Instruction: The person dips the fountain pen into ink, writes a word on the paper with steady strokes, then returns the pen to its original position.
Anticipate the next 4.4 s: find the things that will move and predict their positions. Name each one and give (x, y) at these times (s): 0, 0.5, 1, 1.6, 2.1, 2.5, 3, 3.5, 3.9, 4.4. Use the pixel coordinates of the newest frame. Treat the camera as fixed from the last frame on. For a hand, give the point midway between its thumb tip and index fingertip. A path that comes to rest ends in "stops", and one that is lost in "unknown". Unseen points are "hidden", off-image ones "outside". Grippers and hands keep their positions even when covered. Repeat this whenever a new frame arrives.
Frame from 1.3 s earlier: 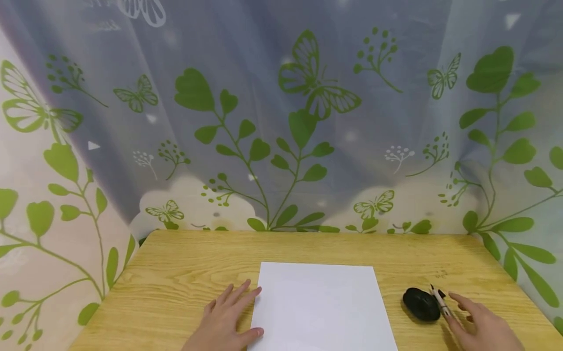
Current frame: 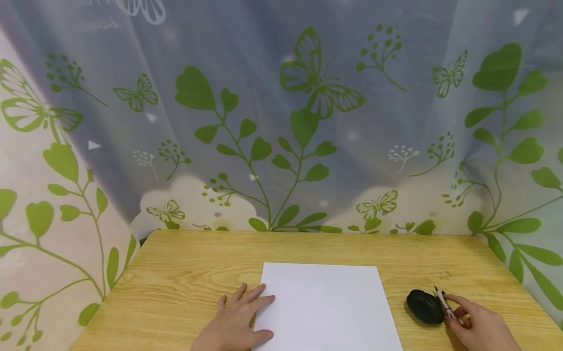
pale pink fountain pen: (447, 306) (449, 307) (452, 304) (450, 297) (444, 299) (440, 297) (438, 291) (453, 292) (460, 310) (461, 316)
right hand: (437, 302) (437, 299) (438, 292) (434, 287) (429, 286) (429, 289) (424, 283) (427, 283) (430, 288) (430, 292)

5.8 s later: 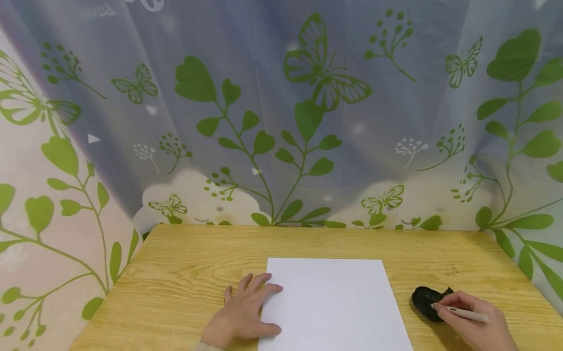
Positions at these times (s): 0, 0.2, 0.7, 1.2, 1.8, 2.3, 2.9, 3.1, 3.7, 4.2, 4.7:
pale pink fountain pen: (462, 313) (461, 313) (460, 313) (461, 312) (463, 308) (449, 306) (426, 303) (415, 298) (387, 293) (363, 295) (347, 290)
right hand: (427, 297) (426, 298) (426, 298) (426, 298) (425, 283) (411, 281) (390, 279) (382, 276) (359, 275) (338, 281) (324, 279)

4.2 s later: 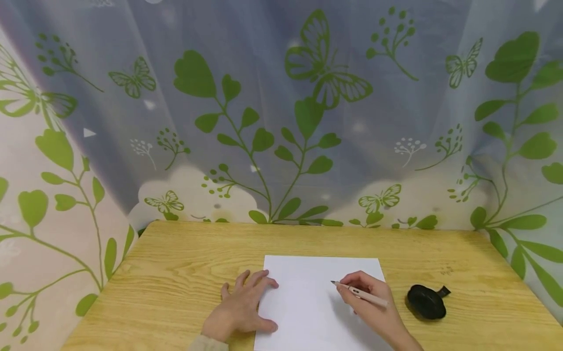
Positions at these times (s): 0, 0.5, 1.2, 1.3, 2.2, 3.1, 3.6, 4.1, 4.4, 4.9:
pale pink fountain pen: (360, 293) (344, 288) (324, 280) (321, 280) (302, 274) (297, 274) (297, 273) (302, 273) (306, 273) (309, 273)
right hand: (335, 279) (321, 277) (305, 273) (302, 273) (286, 271) (281, 272) (282, 272) (286, 273) (290, 272) (293, 272)

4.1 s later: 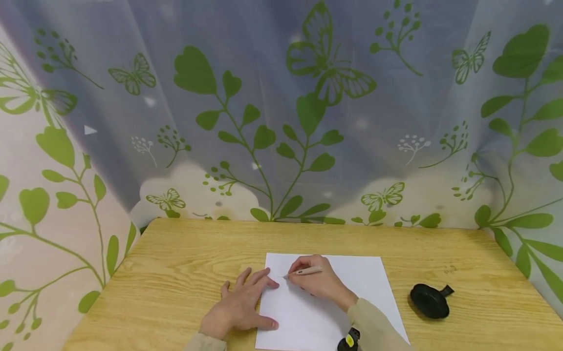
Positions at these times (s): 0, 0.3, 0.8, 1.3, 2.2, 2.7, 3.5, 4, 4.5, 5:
pale pink fountain pen: (304, 271) (308, 271) (311, 271) (315, 271) (321, 273) (326, 273) (334, 275) (339, 275) (346, 276) (350, 277)
right hand: (288, 271) (291, 271) (295, 270) (298, 270) (305, 271) (310, 271) (317, 272) (321, 273) (326, 272) (331, 273)

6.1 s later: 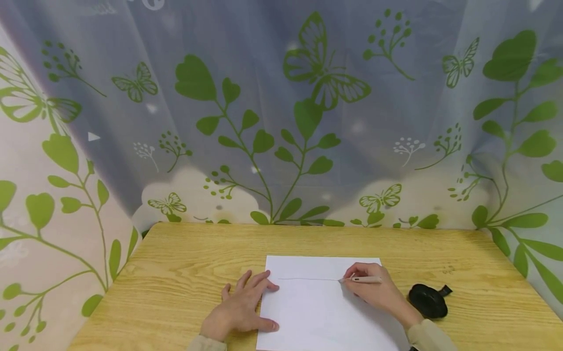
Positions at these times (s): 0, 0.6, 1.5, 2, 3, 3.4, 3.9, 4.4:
pale pink fountain pen: (361, 279) (365, 280) (374, 281) (378, 281) (387, 280) (387, 280) (388, 281) (388, 274)
right hand: (340, 275) (344, 276) (353, 276) (357, 276) (365, 276) (366, 276) (367, 276) (361, 265)

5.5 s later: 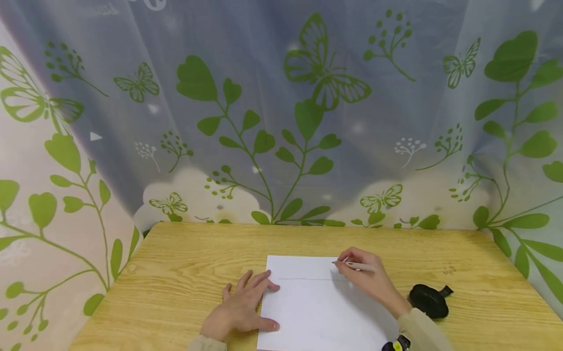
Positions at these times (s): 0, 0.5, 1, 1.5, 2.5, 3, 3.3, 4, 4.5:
pale pink fountain pen: (354, 265) (348, 259) (345, 258) (344, 257) (344, 257) (345, 259) (346, 261) (347, 266) (348, 270)

